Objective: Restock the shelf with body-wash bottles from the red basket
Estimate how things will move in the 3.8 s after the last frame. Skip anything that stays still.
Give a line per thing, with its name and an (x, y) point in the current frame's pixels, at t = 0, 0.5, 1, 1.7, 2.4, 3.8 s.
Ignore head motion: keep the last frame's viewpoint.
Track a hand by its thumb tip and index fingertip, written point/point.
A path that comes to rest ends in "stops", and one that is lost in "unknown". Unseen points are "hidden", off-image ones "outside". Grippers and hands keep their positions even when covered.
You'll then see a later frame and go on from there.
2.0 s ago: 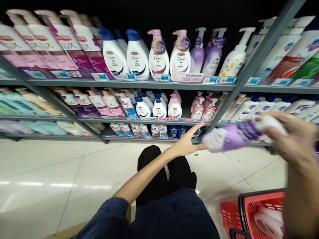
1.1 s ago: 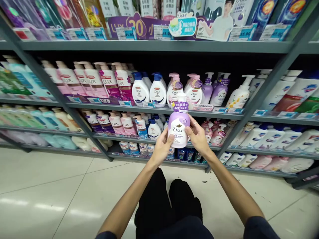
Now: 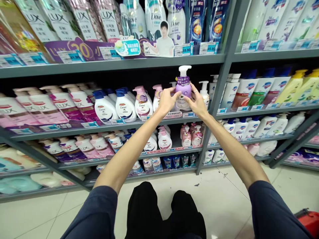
purple Dove pump bottle: (183, 92) (176, 98) (176, 99) stops
left hand: (180, 92)/(180, 92) (177, 108)/(176, 100) (178, 108)/(178, 98) (172, 157)/(172, 160) (157, 186)/(157, 191) (157, 184)/(158, 190)
right hand: (183, 96)/(187, 80) (177, 105)/(179, 96) (177, 107)/(178, 96) (190, 111)/(189, 108) (227, 195)/(225, 195) (192, 111)/(193, 113)

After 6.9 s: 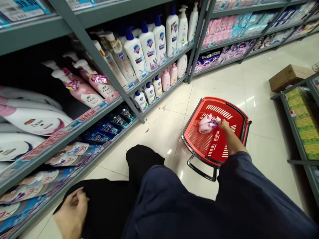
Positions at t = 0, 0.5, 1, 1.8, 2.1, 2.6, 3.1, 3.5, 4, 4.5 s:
purple Dove pump bottle: (211, 123) (183, 122) (69, 119) hidden hidden hidden hidden outside outside outside
left hand: (81, 192)/(83, 188) (62, 206)/(72, 204) (34, 147)/(69, 118) unknown

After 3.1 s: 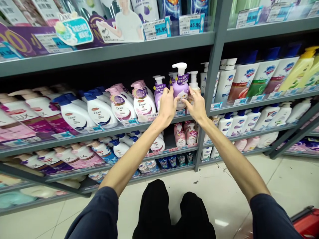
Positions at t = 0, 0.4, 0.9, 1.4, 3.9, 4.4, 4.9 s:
purple Dove pump bottle: (180, 90) (178, 93) (177, 94) (177, 98) stops
white and pink Dove pump bottle: hidden hidden hidden hidden hidden (176, 185) (115, 170)
left hand: (184, 94)/(176, 87) (185, 95)/(180, 99) (182, 94)/(178, 96) (167, 115)/(167, 114) outside (181, 225)/(170, 172) (78, 187)/(126, 161)
right hand: (178, 98)/(184, 84) (181, 104)/(183, 94) (178, 98)/(181, 90) (187, 110)/(186, 108) unknown

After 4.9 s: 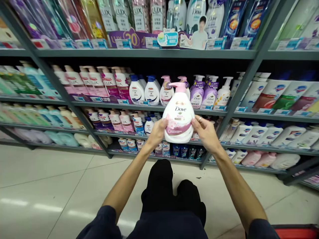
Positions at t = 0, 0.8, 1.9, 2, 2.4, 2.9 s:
white and pink Dove pump bottle: (178, 118) (172, 152) (189, 157) (190, 158) (195, 167) (197, 180)
left hand: (166, 117)/(176, 121) (160, 149)/(169, 147) (179, 155)/(183, 156) (182, 157)/(185, 157) (191, 165)/(191, 165) (193, 182)/(194, 182)
right hand: (190, 119)/(183, 114) (176, 153)/(176, 147) (194, 159)/(194, 155) (195, 160)/(194, 156) (199, 168)/(198, 162) (201, 185)/(202, 175)

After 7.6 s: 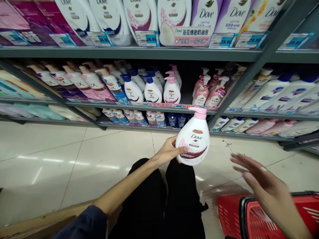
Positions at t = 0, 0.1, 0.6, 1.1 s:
white and pink Dove pump bottle: (193, 139) (203, 132) (190, 97) (189, 83)
left hand: (191, 147)/(189, 140) (199, 143)/(196, 134) (186, 98)/(185, 92) (187, 86)/(185, 80)

